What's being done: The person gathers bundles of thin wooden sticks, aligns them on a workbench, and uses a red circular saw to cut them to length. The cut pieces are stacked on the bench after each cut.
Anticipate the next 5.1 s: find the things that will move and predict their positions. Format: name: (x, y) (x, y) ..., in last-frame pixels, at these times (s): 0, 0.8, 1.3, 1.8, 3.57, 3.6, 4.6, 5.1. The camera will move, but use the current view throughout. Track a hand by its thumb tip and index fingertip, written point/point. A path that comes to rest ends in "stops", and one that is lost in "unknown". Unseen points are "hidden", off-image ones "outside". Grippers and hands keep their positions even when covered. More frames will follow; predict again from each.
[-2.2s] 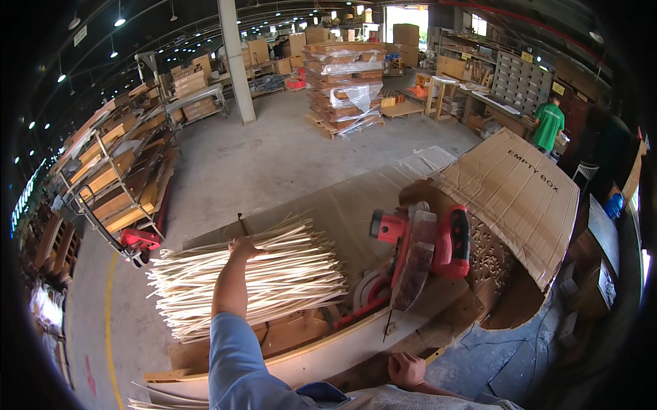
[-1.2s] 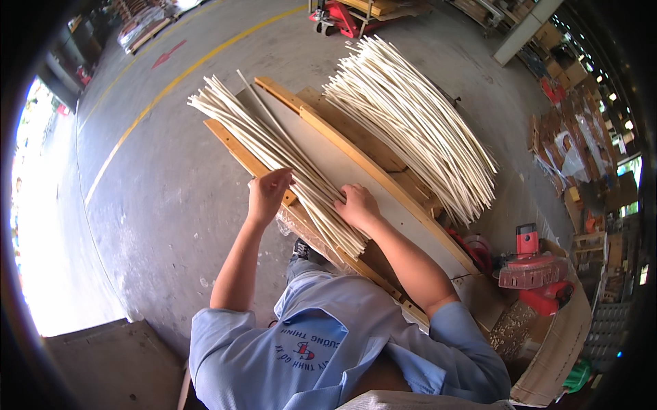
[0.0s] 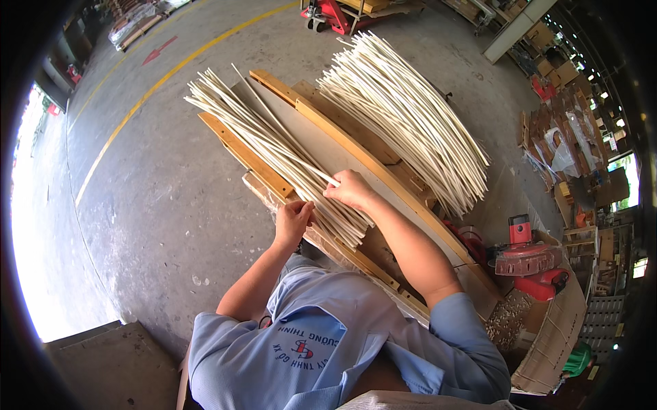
small bunch of thin wooden sticks: (289, 156) (269, 168) (269, 166) (266, 166) (464, 91) (453, 86) (404, 219) (402, 212)
left hand: (311, 202)/(314, 211) (312, 203)/(315, 212) (314, 202)/(316, 211) (312, 201)/(317, 203) (470, 222)/(470, 221) (471, 216)/(470, 218) (394, 220)/(394, 209) (396, 211)/(381, 207)
right hand: (323, 194)/(331, 191) (320, 196)/(325, 192) (326, 190)/(329, 188) (321, 202)/(325, 193) (415, 222)/(419, 219) (415, 223)/(420, 219) (433, 267)/(447, 257) (417, 258)/(443, 253)

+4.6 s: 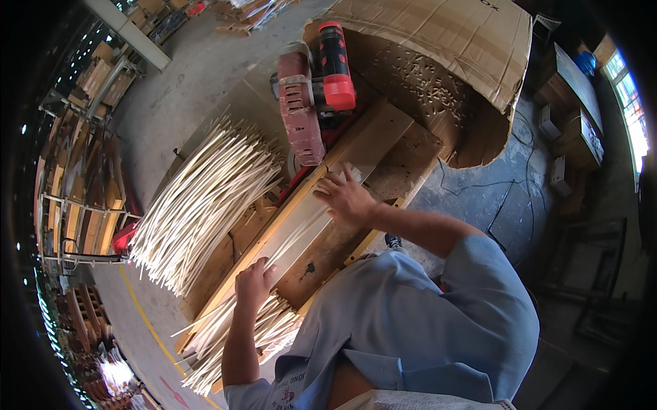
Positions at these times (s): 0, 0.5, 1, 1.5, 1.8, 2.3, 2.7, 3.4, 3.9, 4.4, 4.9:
left hand: (275, 265)/(266, 260) (271, 253)/(270, 262) (269, 252)/(263, 264) (268, 253)/(262, 265) (267, 253)/(260, 264) (266, 255)/(257, 266) (262, 245)/(257, 240) (311, 209)/(313, 196) stops
right hand: (329, 215)/(319, 196) (320, 230)/(315, 198) (322, 229)/(316, 197) (320, 231)/(315, 196) (321, 232)/(315, 193) (320, 237)/(313, 195) (320, 236)/(314, 196) (321, 237)/(314, 188) (332, 190)/(344, 169) (331, 189)/(342, 171) (331, 189)/(338, 175)

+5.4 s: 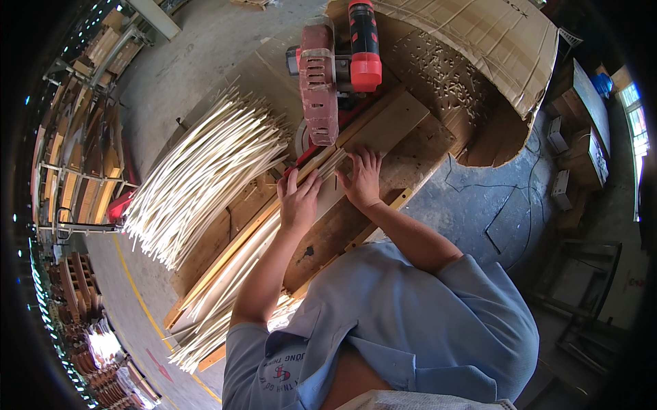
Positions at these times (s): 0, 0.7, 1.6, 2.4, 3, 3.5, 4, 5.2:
right hand: (336, 172)/(348, 151) (333, 171)/(346, 154) (334, 170)/(345, 151) (333, 171)/(345, 151) (333, 170)/(345, 148) (333, 170)/(343, 150) (333, 170)/(342, 149) (335, 183)/(333, 159)

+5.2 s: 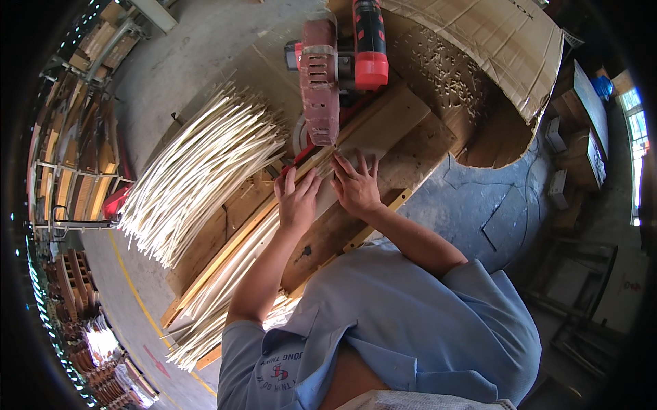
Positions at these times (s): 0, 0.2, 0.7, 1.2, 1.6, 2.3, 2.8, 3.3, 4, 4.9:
small bunch of thin wooden sticks: (264, 231) (261, 230) (258, 230) (256, 233) (256, 243) (236, 262) (237, 264) (241, 261) (237, 262) (255, 235)
left hand: (313, 189)/(318, 176) (312, 184)/(317, 173) (302, 175)/(305, 168) (280, 215)/(279, 207) (276, 225)/(273, 214) (224, 266)/(222, 262) (220, 280)/(219, 281) (227, 282)/(223, 276) (215, 276)/(213, 274) (214, 270)/(213, 269)

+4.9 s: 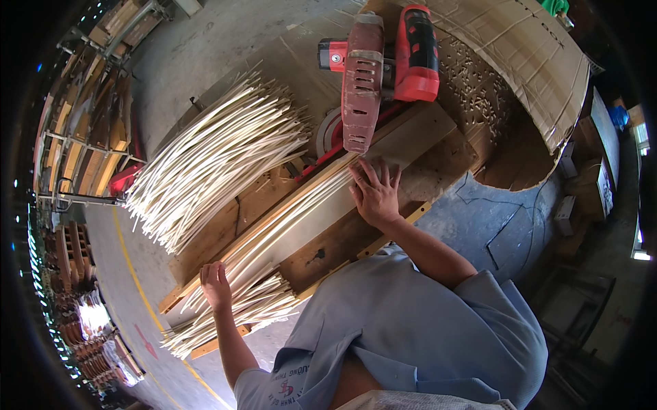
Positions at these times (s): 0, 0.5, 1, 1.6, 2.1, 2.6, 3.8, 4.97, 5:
left hand: (221, 263)/(220, 262) (237, 242)/(229, 236) (341, 184)/(343, 172) (340, 187)/(344, 173) (340, 187)/(346, 172) (338, 190)/(346, 173) (340, 188)/(346, 172) stops
right hand: (353, 187)/(350, 165) (353, 187)/(351, 165) (350, 186)/(349, 165) (365, 166)/(371, 157) (359, 164)/(366, 167) (363, 161)/(367, 165) (362, 153)/(366, 160) (368, 160)/(366, 167) (367, 159)/(365, 166)

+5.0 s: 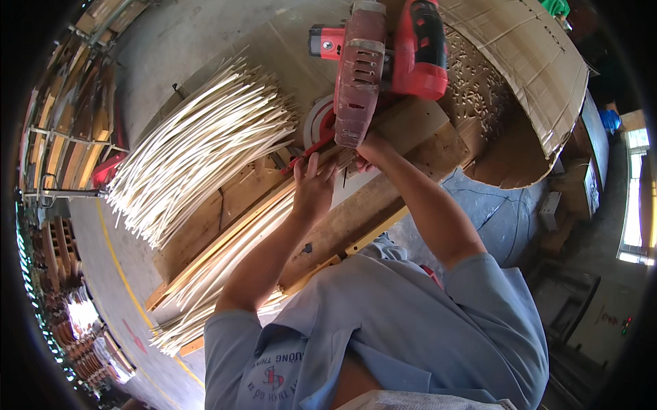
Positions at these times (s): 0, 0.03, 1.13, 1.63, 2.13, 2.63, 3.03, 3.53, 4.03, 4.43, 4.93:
small bunch of thin wooden sticks: (259, 228) (259, 229) (244, 231) (245, 230) (245, 229) (251, 224) (254, 220) (254, 226) stops
red circular saw: (373, 70) (373, 70) (373, 70) (373, 70) (373, 70) (372, 74) (375, 79) (373, 99) (365, 107) stops
right hand: (355, 149)/(353, 156) (354, 148)/(352, 155) (340, 174)/(342, 147) (341, 171)/(343, 147) (435, 43)/(420, 58) (392, 4)/(383, 9) (392, 21)/(410, 34) (382, 102)/(413, 103) (380, 130)/(407, 121) (378, 137)/(405, 125) (376, 146)/(404, 129)

